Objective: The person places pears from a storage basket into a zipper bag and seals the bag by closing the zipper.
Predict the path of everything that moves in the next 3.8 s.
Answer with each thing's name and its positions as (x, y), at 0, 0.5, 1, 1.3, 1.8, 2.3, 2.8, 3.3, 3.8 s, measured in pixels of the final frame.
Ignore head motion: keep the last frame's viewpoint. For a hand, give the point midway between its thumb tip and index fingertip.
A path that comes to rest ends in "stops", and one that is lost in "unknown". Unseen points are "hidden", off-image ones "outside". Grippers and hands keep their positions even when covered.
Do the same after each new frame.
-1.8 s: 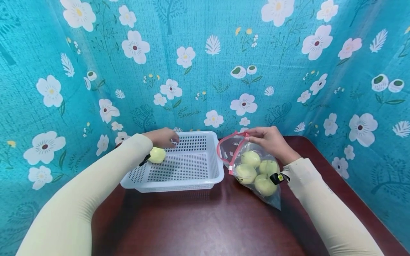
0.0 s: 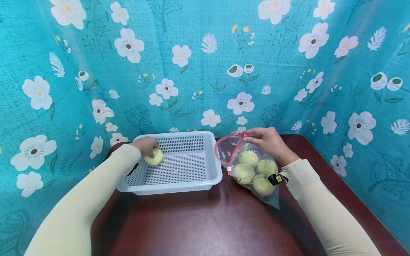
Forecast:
yellow-green pear: (153, 156) (158, 157) (160, 157) (162, 158) (161, 159) (162, 157) (165, 153) (175, 152) (188, 149)
left hand: (159, 154) (166, 154) (169, 154) (170, 156) (170, 158) (170, 156) (173, 152) (184, 152) (196, 150)

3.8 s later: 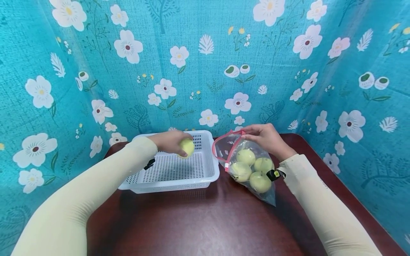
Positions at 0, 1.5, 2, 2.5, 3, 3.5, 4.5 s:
yellow-green pear: (186, 147) (226, 148) (228, 149) (232, 149) (240, 150) (245, 153) (250, 154)
left hand: (194, 148) (233, 148) (235, 148) (240, 147) (245, 150) (252, 152) (256, 151)

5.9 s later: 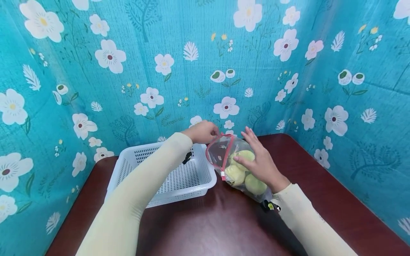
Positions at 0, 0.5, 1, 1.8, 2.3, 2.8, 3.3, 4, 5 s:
clear printed bag with red zipper: (238, 166) (239, 161) (239, 162) (245, 157) (253, 158) (257, 157) (257, 158) (254, 164) (249, 165)
left hand: (222, 139) (227, 135) (227, 137) (227, 138) (229, 140) (230, 140) (230, 141) (222, 145) (216, 144)
right hand: (241, 145) (230, 173) (231, 176) (258, 157) (271, 145) (283, 133) (289, 129) (297, 128) (288, 141)

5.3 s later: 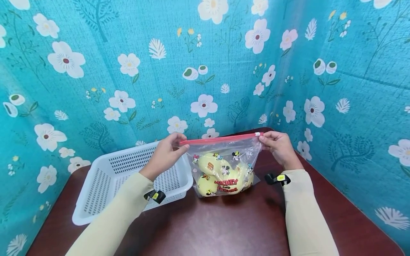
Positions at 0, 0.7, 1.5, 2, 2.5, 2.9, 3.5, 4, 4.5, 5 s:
left hand: (192, 143) (235, 137) (257, 133) (255, 134) (255, 134) (259, 134) stops

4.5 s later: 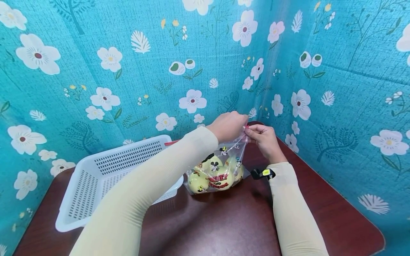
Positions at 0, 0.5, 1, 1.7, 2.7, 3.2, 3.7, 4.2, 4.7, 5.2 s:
left hand: (249, 129) (249, 130) (249, 130) (248, 130) (245, 130) (244, 130) (243, 130) (242, 131) (240, 131) (238, 131)

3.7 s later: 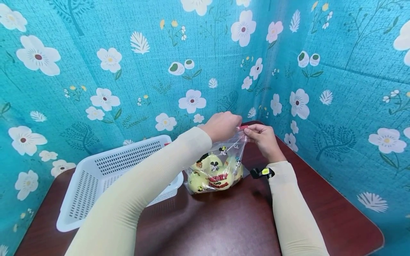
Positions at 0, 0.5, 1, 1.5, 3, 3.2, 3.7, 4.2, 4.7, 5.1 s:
left hand: (242, 130) (241, 130) (239, 130) (237, 131) (232, 132) (232, 132) (231, 132) stops

